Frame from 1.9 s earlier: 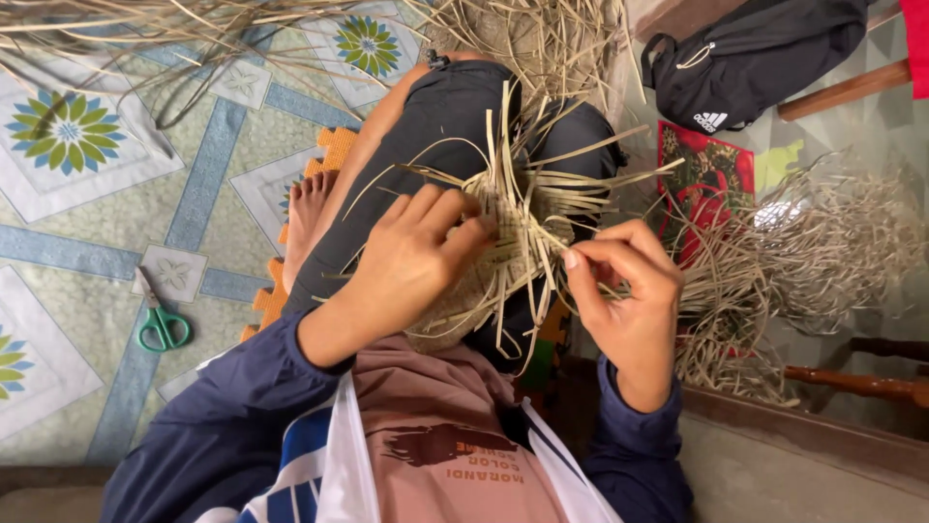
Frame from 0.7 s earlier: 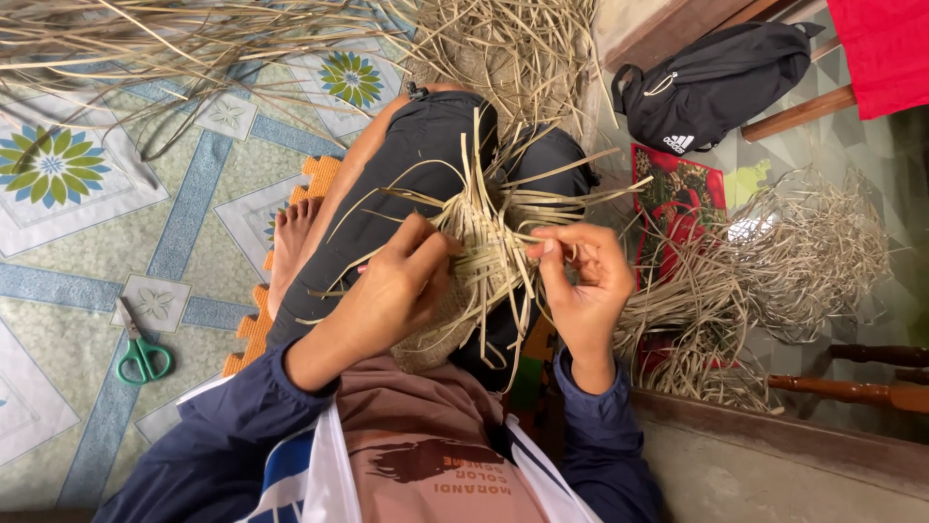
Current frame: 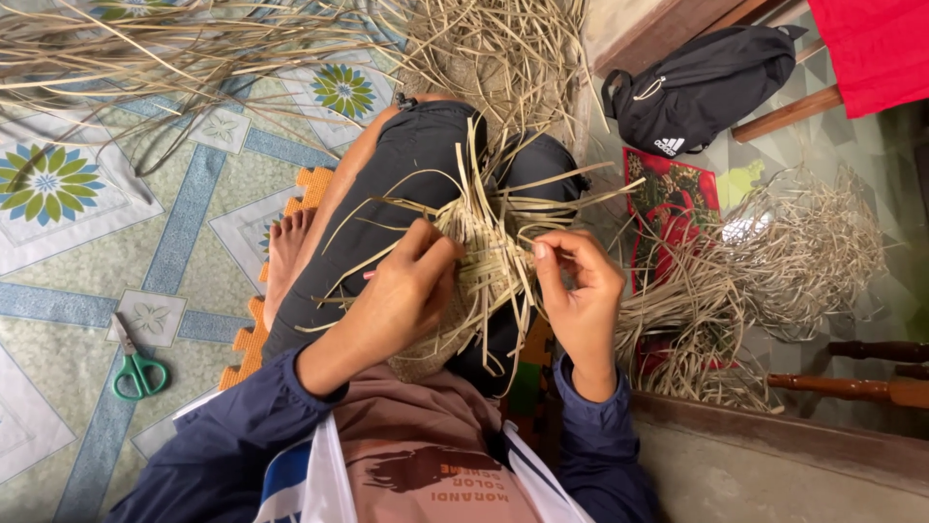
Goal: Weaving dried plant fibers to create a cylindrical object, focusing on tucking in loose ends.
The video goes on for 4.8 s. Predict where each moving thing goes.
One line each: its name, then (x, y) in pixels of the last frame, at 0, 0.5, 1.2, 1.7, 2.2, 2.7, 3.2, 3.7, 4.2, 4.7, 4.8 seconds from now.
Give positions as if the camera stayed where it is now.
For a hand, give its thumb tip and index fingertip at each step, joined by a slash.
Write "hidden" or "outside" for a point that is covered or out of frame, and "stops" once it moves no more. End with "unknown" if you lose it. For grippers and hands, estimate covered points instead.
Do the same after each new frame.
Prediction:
thin metal weaving tool with pink handle: (436, 260) (436, 260) (433, 259) (434, 261) (440, 275) (451, 257) (446, 267) (434, 257) (448, 250) (430, 275) (425, 282)
left hand: (451, 260)/(465, 258) (455, 261)/(467, 262) (453, 261)/(465, 264) (452, 263)/(464, 263) (442, 256)/(451, 249) (498, 281)/(491, 248) (467, 268)/(480, 262) (467, 261)/(465, 249) (481, 249)/(477, 238) (459, 284)/(447, 271) (451, 291)/(442, 279)
right hand: (537, 243)/(533, 241) (534, 245)/(529, 241) (537, 247)/(533, 240) (534, 246)/(532, 242) (533, 244)/(527, 238) (519, 239)/(511, 227) (513, 241)/(528, 229) (503, 241)/(503, 223) (504, 239)/(501, 207) (518, 243)/(544, 177) (498, 268)/(518, 185)

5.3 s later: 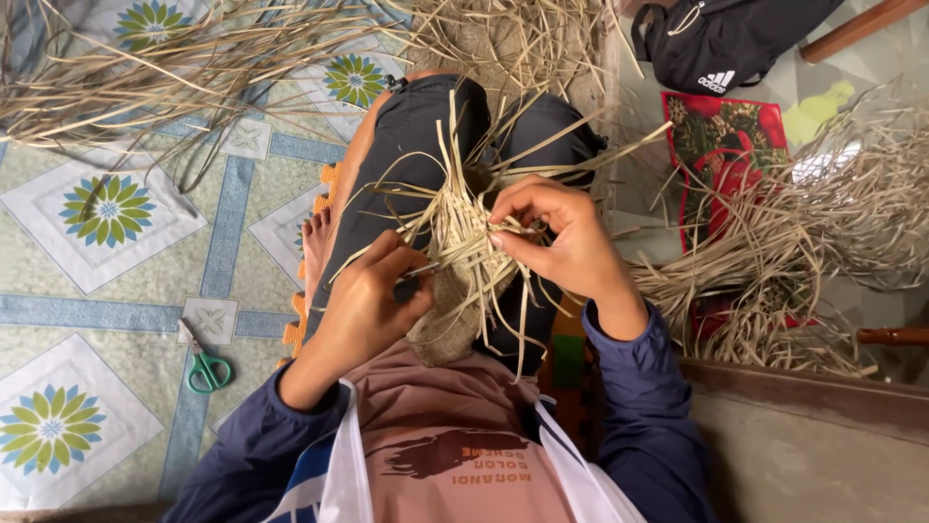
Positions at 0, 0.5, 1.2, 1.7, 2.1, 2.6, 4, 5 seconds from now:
thin metal weaving tool with pink handle: (398, 279) (383, 268) (346, 267) (340, 270) (414, 305) (406, 252) (402, 250) (437, 246)
left hand: (433, 284)/(427, 276) (410, 277)/(406, 270) (377, 276)/(377, 278) (380, 294)/(384, 296) (450, 314)/(452, 310) (453, 244)/(458, 235) (466, 229)/(472, 241) (468, 239)/(480, 237)
right hand: (490, 241)/(492, 220) (498, 237)/(501, 216) (509, 237)/(513, 225) (506, 233)/(502, 211) (487, 235)/(482, 208) (497, 218)/(497, 212) (500, 217)/(506, 209) (522, 212)/(527, 208)

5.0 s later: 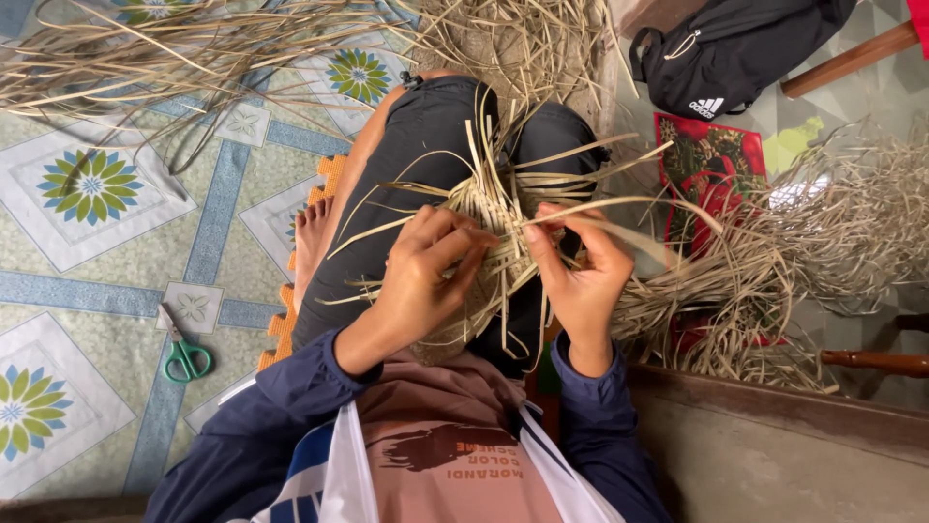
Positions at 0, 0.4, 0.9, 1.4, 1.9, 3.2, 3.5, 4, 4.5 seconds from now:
woven straw cylinder with loose ends: (488, 261) (491, 262) (476, 259) (467, 237) (474, 268) (483, 267) (485, 265) (486, 262) (480, 272)
thin metal weaving tool with pink handle: (453, 247) (449, 246) (442, 249) (427, 256) (431, 255) (422, 257) (423, 264) (417, 277) (440, 255)
left hand: (483, 242)/(497, 241) (498, 245)/(505, 239) (506, 260)/(504, 246) (494, 273)/(504, 249) (470, 245)/(471, 241) (446, 245)/(469, 242) (449, 249)/(473, 246) (447, 254)/(462, 251) (463, 246)/(477, 250)
right hand: (537, 219)/(542, 215) (556, 201)/(562, 203) (534, 229)/(534, 241) (510, 273)/(509, 268) (542, 235)/(543, 243) (524, 226)/(536, 223) (526, 227)/(541, 221) (521, 229)/(551, 227) (531, 227)/(560, 215)

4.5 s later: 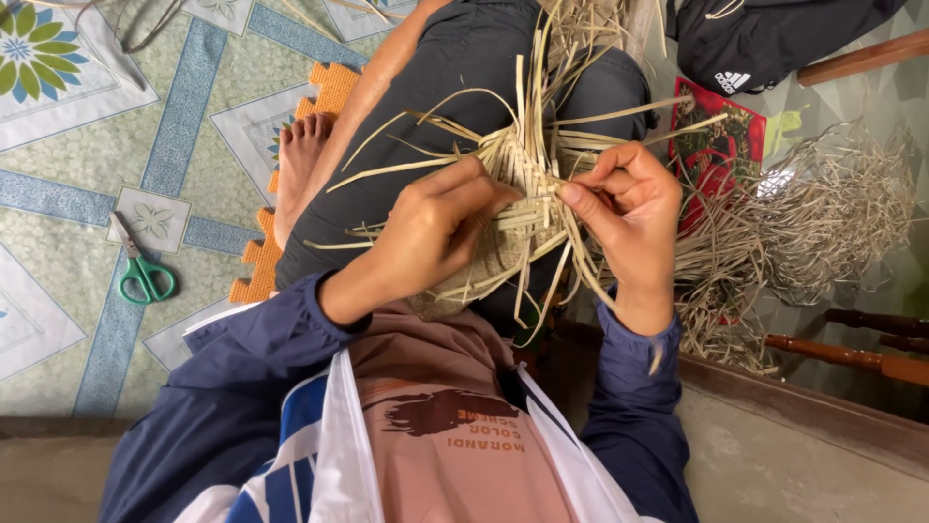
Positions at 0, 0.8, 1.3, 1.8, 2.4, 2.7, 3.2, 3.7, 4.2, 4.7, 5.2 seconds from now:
thin metal weaving tool with pink handle: (472, 205) (474, 195) (506, 193) (502, 199) (493, 195) (493, 190) (517, 163) (501, 163) (487, 196) (489, 195) (428, 200)
left hand: (501, 198)/(515, 206) (502, 188)/(518, 196) (517, 192)/(532, 195) (520, 191)/(537, 202) (510, 198)/(532, 207) (517, 193)/(520, 177) (548, 183)/(543, 181) (541, 179)/(555, 142) (524, 212)/(516, 188) (516, 211)/(517, 184) (448, 230)/(442, 226)
right hand: (564, 188)/(597, 180) (602, 184)/(605, 173) (593, 214)/(586, 221) (601, 207)/(593, 217) (589, 217)/(581, 222) (579, 202)/(575, 210) (565, 200)/(567, 198) (585, 206)/(626, 183) (533, 202)/(544, 158) (529, 198)/(543, 172) (537, 204)/(540, 191)

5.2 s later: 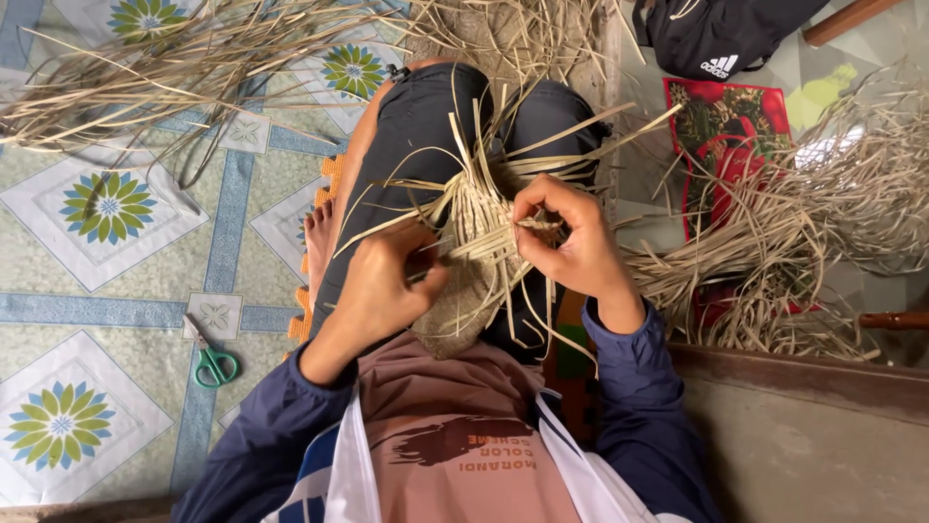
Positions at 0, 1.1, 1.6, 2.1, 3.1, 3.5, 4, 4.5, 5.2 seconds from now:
woven straw cylinder with loose ends: (470, 264) (473, 259) (479, 259) (478, 263) (475, 272) (467, 271) (464, 248) (445, 251) (436, 267)
thin metal weaving tool with pink handle: (415, 251) (349, 258) (438, 258) (414, 257) (432, 247) (427, 251) (419, 258) (410, 265) (360, 275)
left hand: (437, 273)/(432, 271) (375, 277)/(381, 276) (473, 255)/(476, 243) (460, 242)/(483, 232) (492, 225)/(491, 193) (498, 207)/(502, 197) (470, 282)/(489, 271) (464, 271)/(464, 272) (389, 269)/(389, 286)
right hand: (512, 233)/(508, 221) (513, 221)/(513, 196) (512, 216)/(523, 219) (509, 210)/(516, 202) (510, 205)/(507, 192) (515, 212)/(512, 205) (548, 273)/(530, 239) (504, 240)/(497, 241) (498, 209)/(486, 205)

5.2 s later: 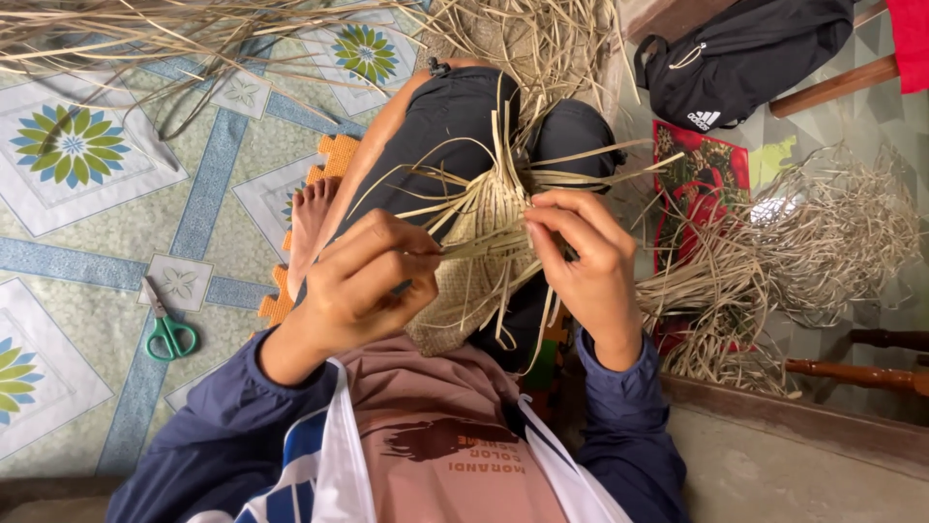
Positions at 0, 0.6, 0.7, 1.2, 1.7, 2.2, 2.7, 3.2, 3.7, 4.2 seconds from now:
thin metal weaving tool with pink handle: (406, 257) (435, 246) (441, 248) (454, 240) (453, 233) (458, 233) (459, 230) (460, 231) (454, 227) (460, 240)
left hand: (440, 256)/(433, 272) (462, 235)/(459, 242) (465, 244)/(458, 240) (487, 240)/(481, 248) (477, 229)/(467, 247) (472, 226)/(464, 248) (469, 222)/(464, 243) (470, 223)/(464, 245) (464, 216)/(461, 239) (474, 243)/(478, 243)
right hand: (532, 215)/(524, 208) (525, 229)/(525, 233) (538, 229)/(537, 234) (577, 252)/(576, 251) (578, 258)/(576, 258) (565, 255)/(566, 253) (544, 243)/(538, 235) (546, 246)/(533, 237) (539, 238)/(526, 232) (539, 234)/(542, 226)

